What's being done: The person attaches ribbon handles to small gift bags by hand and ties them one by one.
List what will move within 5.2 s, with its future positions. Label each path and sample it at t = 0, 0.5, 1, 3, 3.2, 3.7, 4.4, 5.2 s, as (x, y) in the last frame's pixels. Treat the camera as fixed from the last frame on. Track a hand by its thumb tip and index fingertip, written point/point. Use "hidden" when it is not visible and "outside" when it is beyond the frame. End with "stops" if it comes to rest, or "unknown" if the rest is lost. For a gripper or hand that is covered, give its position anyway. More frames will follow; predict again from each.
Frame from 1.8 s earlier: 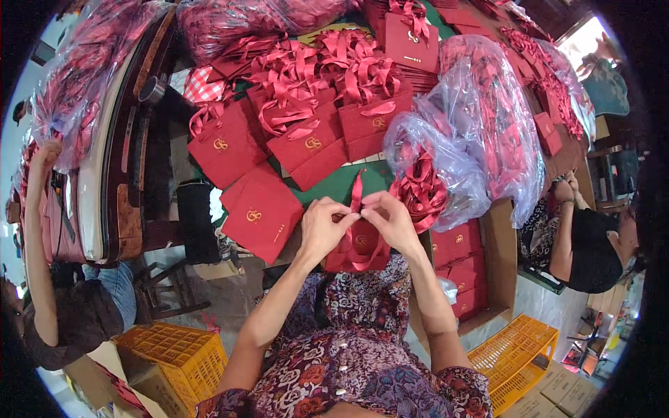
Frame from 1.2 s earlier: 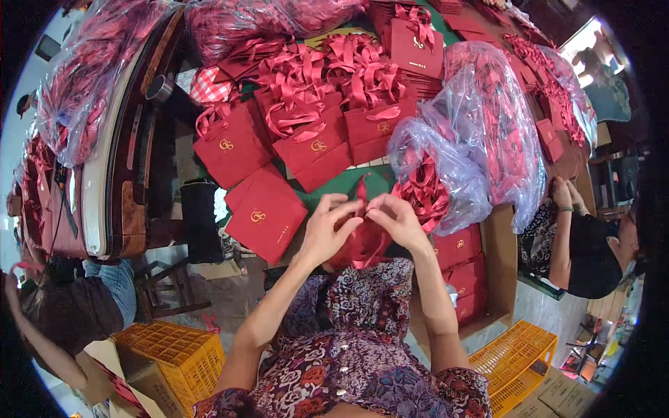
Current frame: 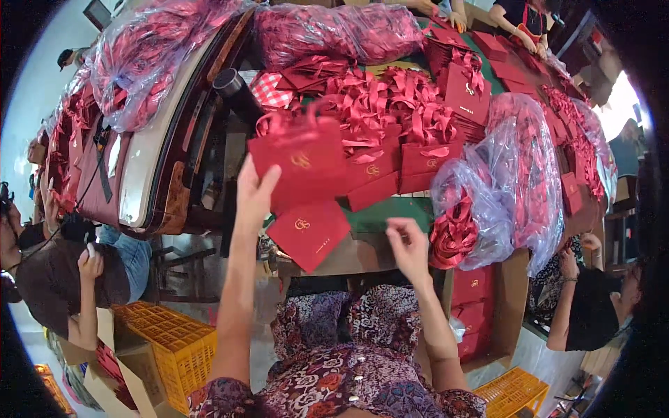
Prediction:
red paper gift bag: (299, 164) (286, 163) stops
red paper gift bag: (308, 230) (308, 228) (348, 255) (377, 269) (370, 273) (377, 266) (376, 267) (369, 263)
red satin ribbon handle: (298, 123) (275, 125) (278, 126) hidden hidden hidden hidden hidden
red satin ribbon handle: hidden hidden hidden (417, 238) (422, 237) (377, 248) (385, 248) (399, 240)
left hand: (279, 170)/(273, 147) (269, 163)/(250, 153) (306, 214)/(302, 205) (375, 251)/(379, 242) (369, 251)/(372, 241) (371, 253)/(373, 250) (377, 249)/(373, 244) (371, 237)/(368, 230)
right hand: (389, 230)/(390, 222) (352, 244)/(337, 230) (385, 281)/(377, 271) (384, 245)/(393, 245) (377, 248)/(382, 241) (376, 248)/(379, 249) (398, 232)/(402, 230) (424, 243)/(426, 238)

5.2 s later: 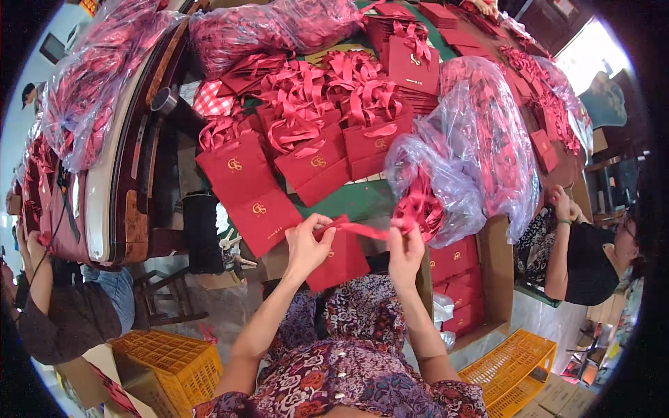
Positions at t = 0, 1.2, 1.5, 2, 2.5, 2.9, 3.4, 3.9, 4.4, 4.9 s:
red paper gift bag: (334, 257) (334, 241) (334, 245) (338, 251) (340, 253) (342, 255) (344, 255) (350, 258) (347, 266) (347, 269)
red satin ribbon handle: (362, 229) (352, 239) (339, 254) (336, 244) (338, 237) (338, 239) (343, 254) (357, 272) stops
left hand: (333, 229)/(329, 223) (344, 259)/(342, 253) (314, 238)/(308, 226) (320, 244)/(318, 225) (324, 243)/(325, 230) (322, 244)/(326, 234) (331, 243)/(329, 233) (339, 247)/(337, 245) (337, 233)/(329, 225) (342, 229)/(335, 224)
right hand: (388, 228)/(389, 222) (346, 243)/(345, 239) (341, 245)/(343, 239) (332, 240)/(336, 239) (336, 241)/(341, 239) (334, 243)/(341, 244) (342, 235)/(346, 227) (344, 237)/(344, 239) (360, 213)/(365, 213) (359, 234)/(368, 229)

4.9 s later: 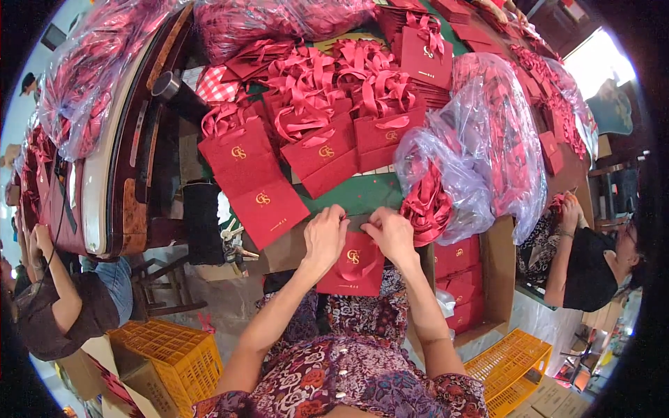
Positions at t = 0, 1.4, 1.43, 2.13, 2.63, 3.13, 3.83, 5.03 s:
red paper gift bag: (351, 262) (352, 260) (352, 261) (356, 264) (308, 236) (346, 232) stops
red satin ribbon handle: (356, 268) (358, 263) (358, 264) (386, 212) (346, 194) (385, 190) stops
red satin ribbon handle: hidden hidden hidden hidden hidden hidden (414, 211) (406, 241)
left hand: (348, 221)/(341, 216) (353, 221)/(350, 219) (353, 222)/(351, 219) (335, 273)/(335, 240) (315, 242)/(314, 219) (375, 254)/(373, 232) (371, 238)/(372, 231) (364, 227)/(367, 210)
right hand: (365, 227)/(374, 222) (363, 215)/(362, 212) (363, 215)/(362, 212) (400, 183)/(396, 184) (402, 244)/(414, 232) (404, 225)/(411, 223) (416, 187)/(420, 182) (419, 246)/(413, 241)

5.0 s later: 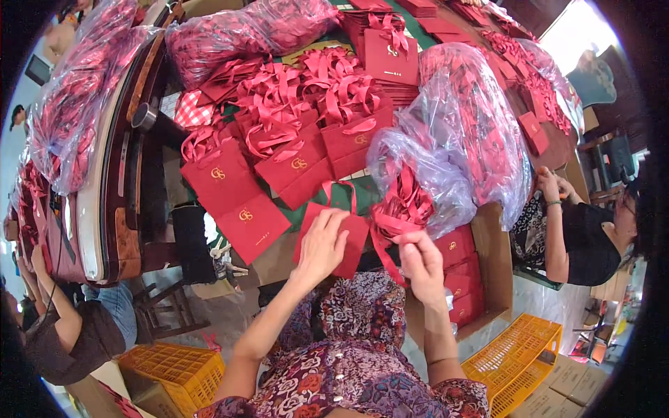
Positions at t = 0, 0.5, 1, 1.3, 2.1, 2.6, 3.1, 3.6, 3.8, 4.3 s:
red paper gift bag: (333, 240) (340, 247) (342, 251) (341, 255) (346, 249) (333, 243) stops
red satin ribbon handle: (387, 242) (388, 226) (386, 224) (388, 223) (351, 219) (354, 229) (358, 242) (338, 253) (343, 247) (344, 226)
left hand: (347, 233)/(347, 216) (345, 233)/(345, 216) (342, 232)/(345, 225) (342, 235)/(343, 226) (354, 245)/(349, 238) (342, 222)/(334, 215) (356, 262)/(353, 251) (325, 256)/(323, 255) (326, 255)/(317, 251) (314, 228)/(312, 211)
right hand: (400, 246)/(394, 241) (357, 233)/(362, 234) (352, 231)/(359, 230) (353, 232)/(358, 228) (361, 205)/(361, 204) (365, 246)/(377, 246) (356, 206)/(364, 211) (336, 257)/(333, 235) (327, 266)/(327, 252) (330, 228)/(336, 226)

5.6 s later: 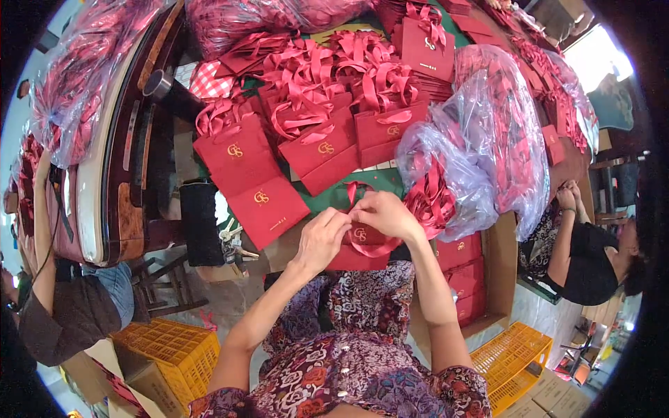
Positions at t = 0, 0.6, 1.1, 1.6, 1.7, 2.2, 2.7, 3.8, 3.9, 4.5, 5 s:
red paper gift bag: (358, 241) (358, 247) (356, 244) (355, 240) (356, 240) (357, 243) (284, 210) (239, 162) stops
red paper gift bag: (268, 209) (268, 209) (268, 209) (268, 209) (268, 209) (268, 209) hidden (286, 235) (290, 237) (330, 241) (335, 231)
red satin ribbon handle: (368, 250) (363, 242) (368, 237) (370, 237) (368, 243) (376, 195) (280, 146) (221, 122) (222, 121) (224, 124) hidden
left hand: (348, 226)/(346, 222) (348, 222)/(341, 215) (358, 202)/(351, 193) (360, 202)/(356, 199) (359, 204)/(357, 195) (339, 239)/(336, 210) (256, 211)/(237, 184) (245, 171)/(192, 156) (246, 171)/(192, 156) (298, 235)/(278, 209) (342, 271)/(334, 221)
right hand: (355, 216)/(354, 214) (372, 187)/(372, 190) (371, 196)/(375, 192) (366, 194)/(365, 189) (368, 194)/(367, 192) (388, 170)/(386, 171) (385, 189)/(385, 181) (329, 251)/(314, 239) (333, 255)/(318, 243) (365, 270)/(358, 259) (383, 253)/(391, 247)

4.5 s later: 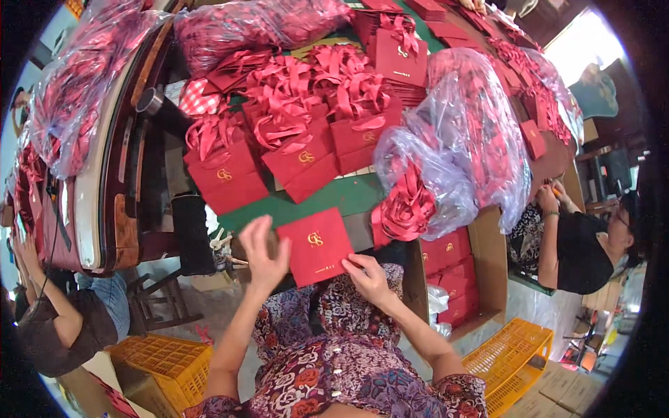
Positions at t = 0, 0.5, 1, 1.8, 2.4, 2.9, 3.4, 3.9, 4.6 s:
red paper gift bag: (316, 247) (320, 237) (319, 232) (319, 232) (319, 236) (323, 237) (325, 240) (316, 241) (311, 242)
red satin ribbon handle: hidden (374, 231) (360, 227) (361, 205) (363, 207) (362, 203) (359, 202) (347, 237) (339, 219)
left hand: (285, 242)/(265, 217) (330, 276)/(318, 227) (343, 251)/(345, 241) (323, 238)/(324, 230) (326, 232)/(315, 201) (324, 225)/(320, 208) (328, 222)/(322, 211) (335, 235)/(340, 231) (319, 226)/(309, 222)
right hand: (353, 273)/(344, 263) (369, 256)/(376, 251) (352, 239)/(349, 240) (345, 232)/(356, 217) (342, 232)/(346, 229) (336, 216)/(343, 214) (341, 220)/(340, 214) (345, 226)/(341, 225) (360, 218)/(357, 226)

